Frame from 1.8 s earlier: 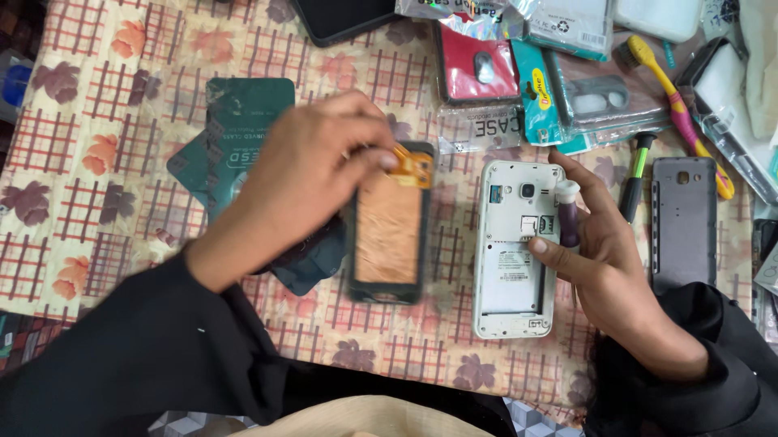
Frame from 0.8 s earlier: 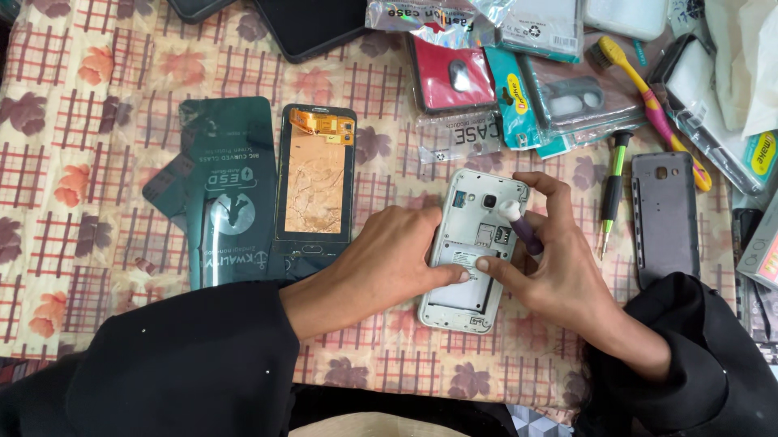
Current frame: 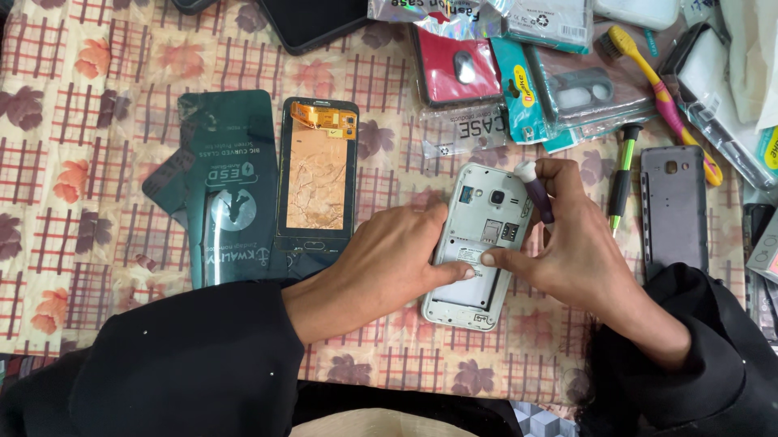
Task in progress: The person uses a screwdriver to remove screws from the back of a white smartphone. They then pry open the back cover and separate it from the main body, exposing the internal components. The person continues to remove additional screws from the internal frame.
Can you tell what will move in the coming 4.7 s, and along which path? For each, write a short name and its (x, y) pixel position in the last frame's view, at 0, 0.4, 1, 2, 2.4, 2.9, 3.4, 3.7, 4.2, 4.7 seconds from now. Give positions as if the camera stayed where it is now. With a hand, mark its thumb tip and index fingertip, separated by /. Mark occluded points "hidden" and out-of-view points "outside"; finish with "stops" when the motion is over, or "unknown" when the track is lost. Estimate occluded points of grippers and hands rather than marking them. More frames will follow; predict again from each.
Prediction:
white smartphone body: (479, 246) (484, 247) (466, 276) (465, 272) (464, 273) (462, 272) (461, 274) (467, 266) (468, 244) (471, 236)
purple screwdriver with white cap: (537, 195) (550, 186) (524, 214) (579, 204) (556, 198) (447, 201) (444, 205) (548, 231) (632, 288) (570, 357)
left hand: (465, 272)/(448, 230) (468, 275)/(448, 230) (472, 244)/(458, 223) (467, 241)/(462, 226) (467, 241)/(460, 226) (458, 242)/(449, 216) (457, 242)/(435, 233) (467, 234)/(449, 224) (478, 260)/(448, 140) (452, 273)/(460, 130)
right hand: (487, 255)/(540, 170) (496, 256)/(549, 162) (519, 244)/(511, 184) (533, 207)/(681, 194) (512, 197)/(602, 171) (464, 205)/(453, 189) (465, 215)/(451, 186) (533, 249)/(583, 196) (578, 303)/(710, 291) (602, 364)/(545, 340)

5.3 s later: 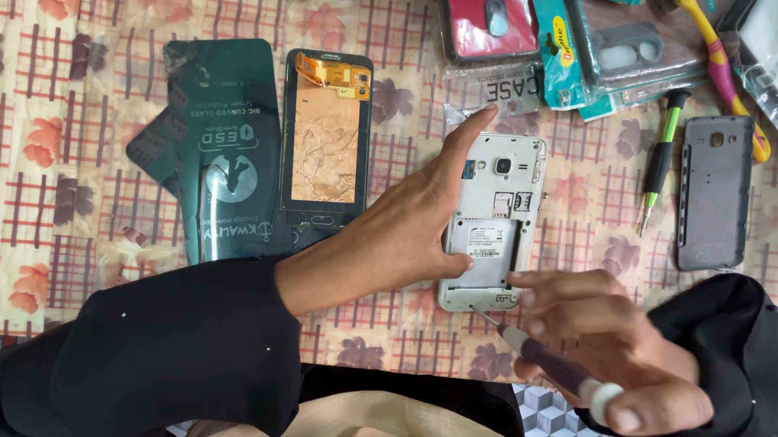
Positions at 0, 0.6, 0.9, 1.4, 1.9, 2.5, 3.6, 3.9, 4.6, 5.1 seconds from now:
white smartphone body: (492, 223) (489, 221) (494, 221) (518, 242) (513, 234) (512, 232) (492, 215) (499, 214) (490, 205) (484, 202)
purple screwdriver with white cap: (551, 362) (556, 356) (576, 338) (560, 375) (554, 390) (552, 384) (528, 349) (541, 373) (551, 368) (548, 370)
left hand: (466, 259)/(490, 105) (464, 259)/(485, 110) (467, 261)/(468, 118) (474, 321)/(486, 163) (469, 301)/(480, 179) (474, 302)/(471, 207) (458, 283)/(455, 159) (459, 286)/(458, 156) (472, 283)/(457, 153) (462, 277)/(447, 153)
right hand: (595, 413)/(590, 386) (597, 402)/(559, 371) (568, 379)/(616, 365) (615, 404)/(522, 363) (559, 408)/(534, 372) (557, 395)/(535, 358) (559, 383)/(519, 329) (561, 392)/(514, 356) (540, 359)/(530, 325) (529, 378)/(540, 356)

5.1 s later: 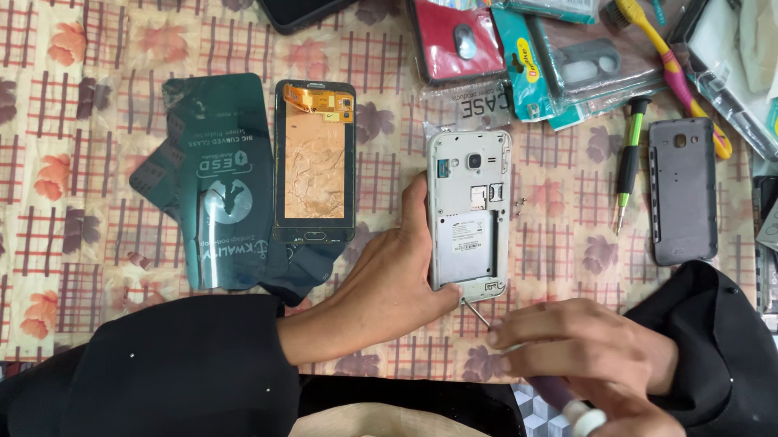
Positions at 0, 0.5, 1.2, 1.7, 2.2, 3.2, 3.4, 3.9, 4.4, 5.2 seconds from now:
white smartphone body: (469, 215) (467, 217) (470, 214) (471, 215) (472, 212) (468, 213) (452, 248) (429, 240) (429, 240) (416, 275)
purple screwdriver with white cap: (539, 374) (540, 375) (544, 365) (531, 368) (538, 353) (665, 326) (678, 248) (676, 243) (718, 257) (658, 267)
left hand: (453, 288)/(432, 170) (459, 290)/(427, 170) (456, 289)/(430, 171) (454, 284)/(431, 169) (454, 283)/(431, 169) (454, 281)/(427, 161) (436, 270)/(419, 167) (510, 233)/(546, 199) (556, 227)/(554, 207) (445, 269)/(433, 188)
right hand: (521, 383)/(529, 361) (529, 389)/(538, 363) (521, 391)/(529, 377) (541, 394)/(518, 359) (595, 408)/(538, 356) (595, 306)/(651, 298) (629, 249)/outside (618, 236)/outside (653, 230)/outside (608, 234)/(730, 296)

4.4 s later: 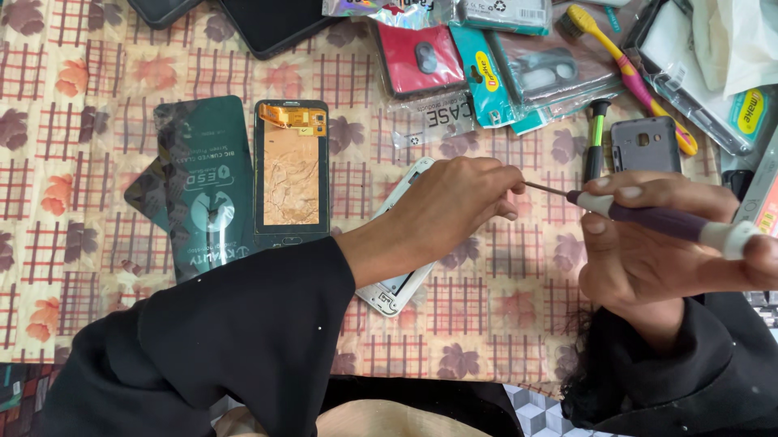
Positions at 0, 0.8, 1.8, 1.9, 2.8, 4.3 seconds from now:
white smartphone body: (410, 237) (397, 267) (428, 263) stops
purple screwdriver with white cap: (642, 216) (589, 228) (565, 223) (532, 217) (481, 197) (445, 201)
left hand: (514, 211)/(512, 193) (420, 257)/(405, 186) (421, 213)/(422, 192) (422, 211)/(421, 193) (423, 212)/(419, 194) (424, 215)/(420, 200)
right hand: (594, 204)/(730, 240) (553, 209)/(637, 239) (517, 217)/(643, 226) (494, 219)/(597, 215) (459, 207)/(512, 188) (436, 206)/(468, 173)

